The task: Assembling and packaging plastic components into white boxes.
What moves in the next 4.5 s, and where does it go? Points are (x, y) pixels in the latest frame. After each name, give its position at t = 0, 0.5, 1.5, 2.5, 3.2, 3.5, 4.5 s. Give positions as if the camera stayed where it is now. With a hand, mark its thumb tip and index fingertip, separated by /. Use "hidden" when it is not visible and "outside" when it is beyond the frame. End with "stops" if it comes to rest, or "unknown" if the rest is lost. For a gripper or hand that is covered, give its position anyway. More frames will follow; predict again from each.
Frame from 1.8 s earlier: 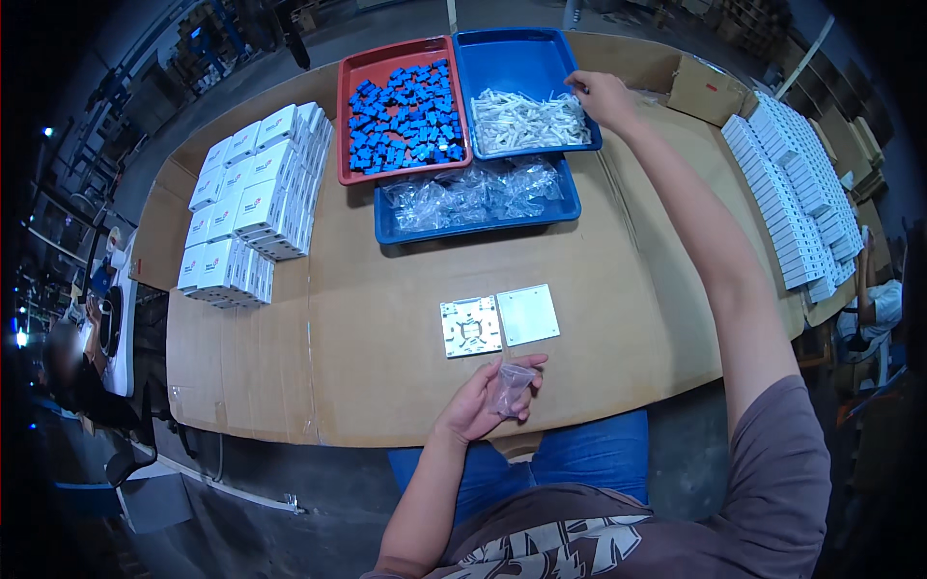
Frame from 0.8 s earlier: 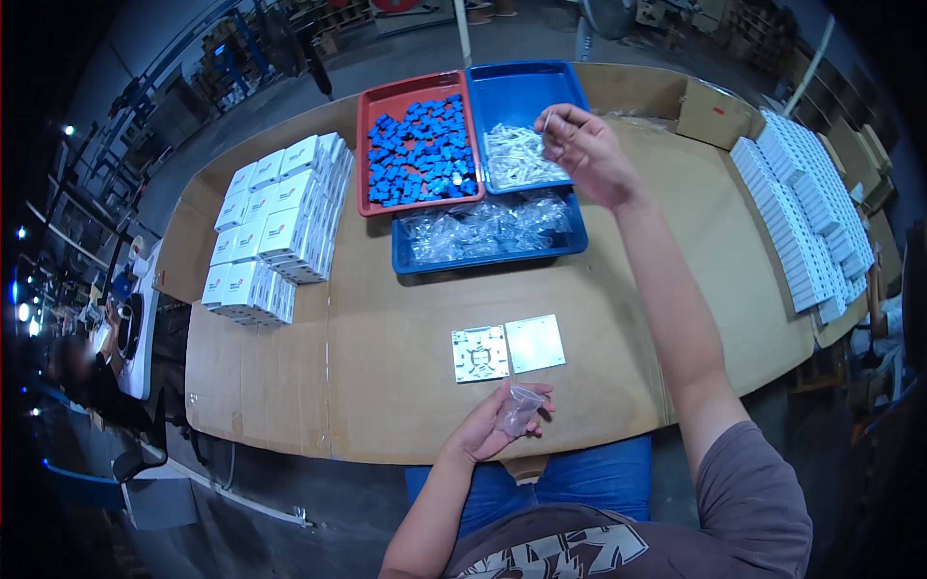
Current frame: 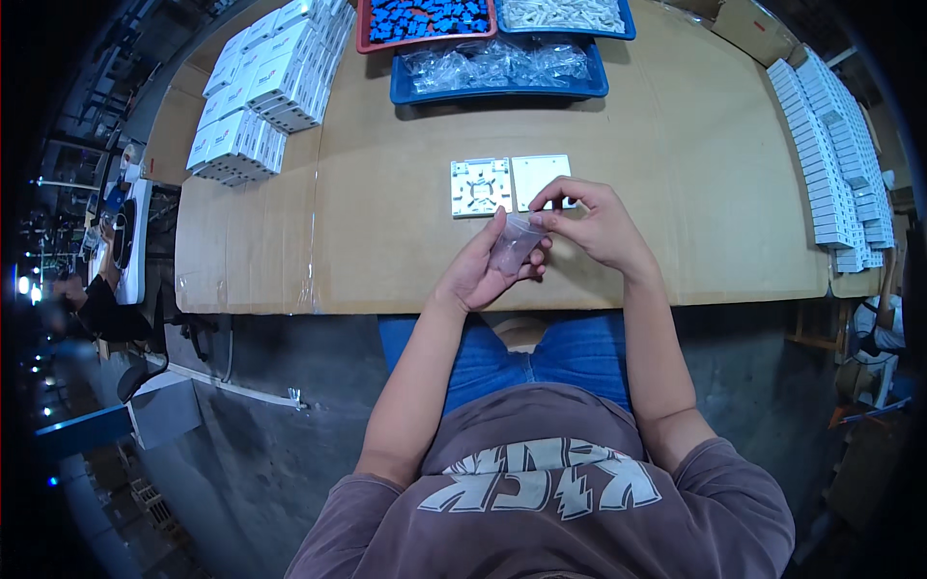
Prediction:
small clear zip bag: (514, 243) (517, 250) (526, 246) (532, 253) (526, 242) (525, 245) (518, 260)
white plastic wall anchor: hidden hidden hidden outside (570, 169) (550, 215) hidden
left hand: (493, 207)/(540, 225) (496, 211)/(536, 223) (507, 215)/(547, 230) (524, 219)/(564, 240) (508, 205)/(555, 229) (507, 208)/(549, 227) (511, 218)/(544, 232)
right hand: (541, 220)/(540, 211) (528, 226)/(523, 233) (529, 201)/(526, 212) outside (580, 164)/(577, 153) (558, 210)/(557, 200) (514, 234)/(516, 257)

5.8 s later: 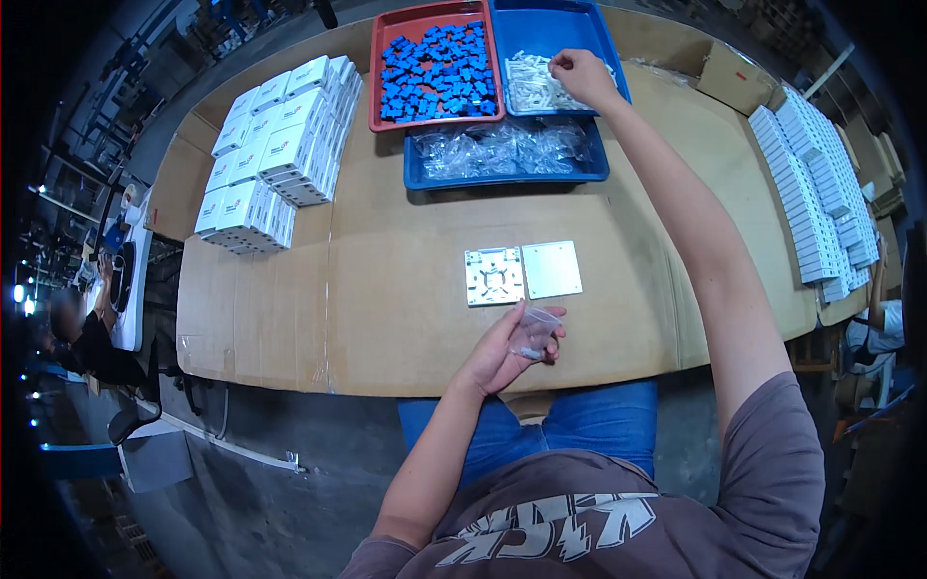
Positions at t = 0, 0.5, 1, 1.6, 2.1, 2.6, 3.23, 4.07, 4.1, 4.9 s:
small metal screw: hidden hidden (539, 46) (587, 80) (547, 290) hidden hidden hidden hidden hidden
left hand: (517, 299)/(560, 313) (524, 306)/(566, 320) (526, 305)/(567, 319) (509, 305)/(552, 313) (507, 298)/(552, 310) (519, 306)/(547, 313) (516, 307)/(541, 303) (507, 296)/(550, 306) stops
right hand: (548, 67)/(549, 65) (518, 54)/(529, 46) (535, 48)/(545, 55) (592, 82)/(587, 75) (556, 285)/(556, 276) (544, 329)/(542, 324) (518, 327)/(533, 340) (535, 286)/(530, 299) (540, 275)/(530, 283) (597, 85)/(591, 81)

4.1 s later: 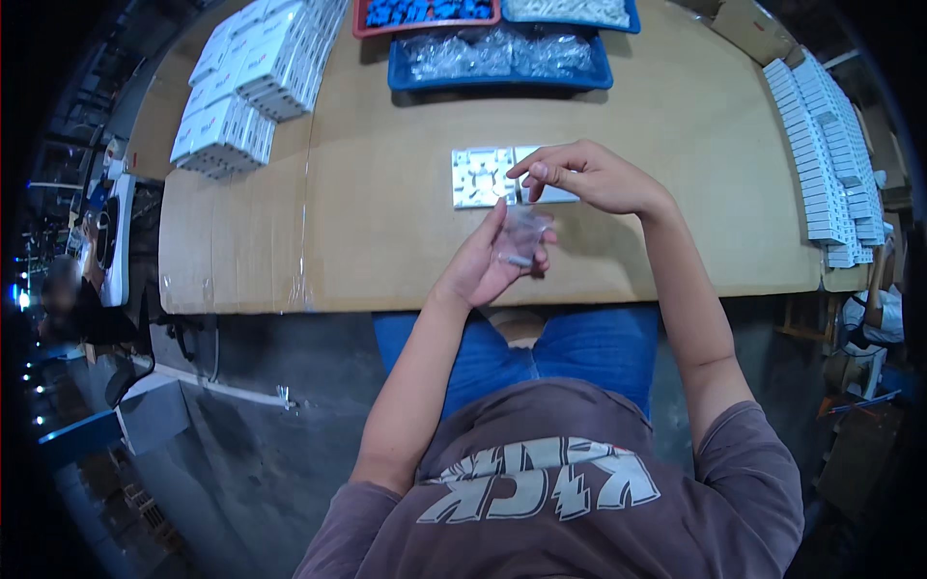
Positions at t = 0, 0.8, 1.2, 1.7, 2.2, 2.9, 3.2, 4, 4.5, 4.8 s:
white plastic wall anchor: hidden (603, 3) outside (596, 46) (537, 209) (528, 219) hidden hidden hidden hidden
left hand: (494, 199)/(545, 217) (499, 204)/(550, 218) (498, 202)/(551, 219) (500, 206)/(550, 220) (503, 200)/(549, 215) (505, 204)/(547, 214) (508, 206)/(548, 223) (515, 209)/(549, 213) (500, 195)/(550, 204) (495, 208)/(543, 219)
right hand: (533, 173)/(523, 186) (602, 5)/(595, 0) outside (599, 51)/(593, 45) (548, 208)/(543, 201) (542, 218)/(538, 214) (537, 229)/(528, 231) (520, 222)/(530, 239) (536, 191)/(526, 207) (566, 69)/(557, 74)

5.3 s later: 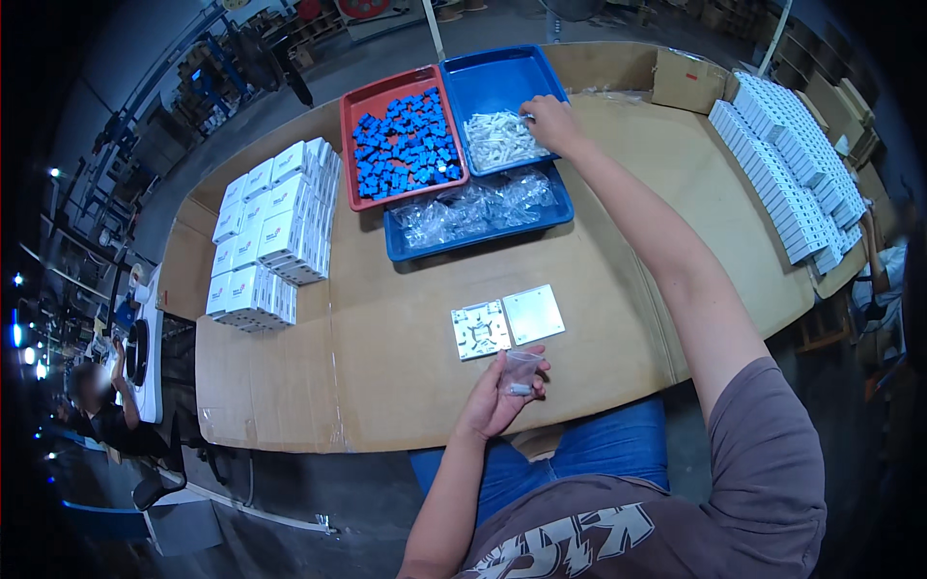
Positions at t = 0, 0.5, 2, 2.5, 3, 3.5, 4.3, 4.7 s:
small clear zip bag: (520, 373) (522, 373) (515, 347) (523, 364) (508, 363) (507, 339) (486, 337) (492, 340)
white plastic wall anchor: (527, 117) (532, 111) (546, 313) hidden hidden hidden hidden hidden
left hand: (498, 350)/(538, 350) (500, 348)/(541, 350) (480, 324)/(535, 308) (504, 344)/(533, 327) (483, 335)/(525, 327) (503, 341)/(508, 328) (454, 338)/(453, 325) (460, 339)/(458, 328)
right hand: (531, 118)/(524, 113) (530, 109)/(529, 110) (574, 282)/(576, 274) (533, 351)/(525, 346) (523, 367)/(518, 362) (516, 333)/(503, 294) (496, 316)/(492, 307) (499, 313)/(496, 305)

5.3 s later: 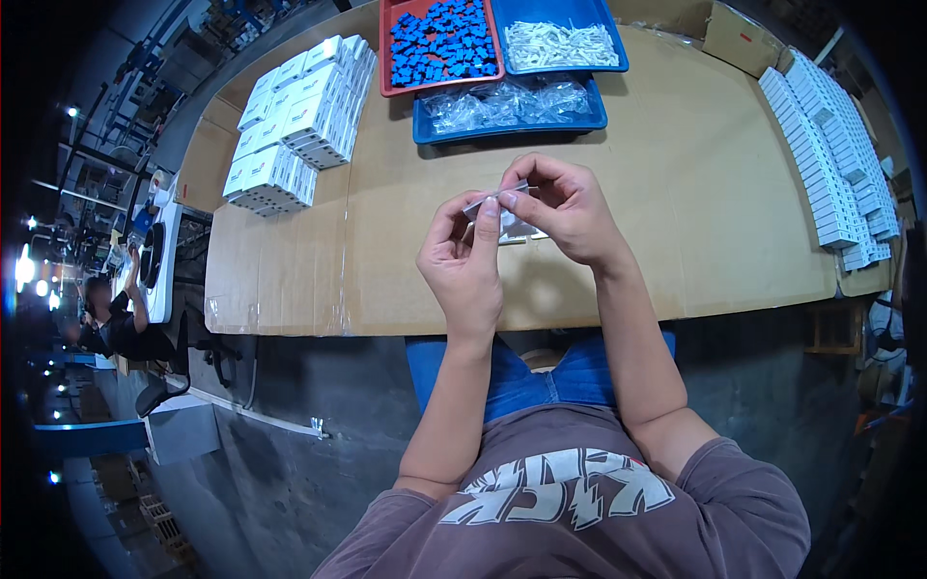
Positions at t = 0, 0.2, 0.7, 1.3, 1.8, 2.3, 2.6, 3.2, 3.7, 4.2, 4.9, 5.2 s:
small clear zip bag: (503, 211) (502, 210) (506, 211) (502, 206) (496, 207) (514, 213) (506, 203) (508, 205) (493, 201) (493, 194) (491, 201) (487, 201)
left hand: (491, 206)/(488, 193) (487, 204)/(484, 192) (476, 205)/(477, 198) (477, 204)/(480, 192) (446, 200)/(475, 182) (482, 212)/(489, 198) (479, 208)/(479, 201) (486, 209)/(477, 196) (492, 216)/(473, 199) (497, 212)/(467, 175) (495, 217)/(478, 191) (489, 215)/(478, 195)
right hand: (505, 200)/(499, 190) (505, 196)/(502, 186) (511, 195)/(510, 184) (519, 184)/(512, 179) (513, 195)/(509, 187) (547, 182)/(539, 182) (527, 215)/(528, 202) (517, 220)/(522, 198) (518, 219)/(515, 198) stops

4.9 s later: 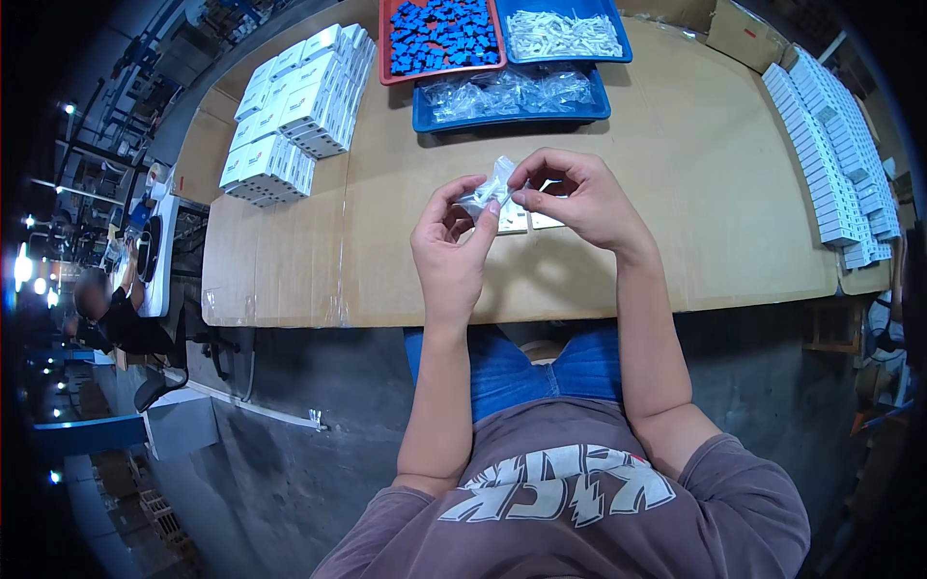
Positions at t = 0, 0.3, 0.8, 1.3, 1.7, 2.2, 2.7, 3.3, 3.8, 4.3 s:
small clear zip bag: (492, 190) (488, 190) (506, 188) (503, 197) (500, 210) (501, 212) (499, 211) (500, 216) stops
left hand: (497, 206)/(480, 179) (490, 204)/(479, 183) (498, 210)/(491, 184) (491, 202)/(490, 186) (483, 212)/(487, 202) (482, 223)/(487, 213) (486, 218)/(486, 211) (490, 229)/(484, 219) (504, 242)/(488, 222) (506, 241)/(493, 216)
right hand: (519, 199)/(514, 184) (518, 201)/(513, 189) (531, 193)/(520, 175) (526, 195)/(518, 180) (519, 207)/(519, 196) (522, 211)/(525, 205) (523, 206)/(524, 206) (526, 216)/(529, 213) stops

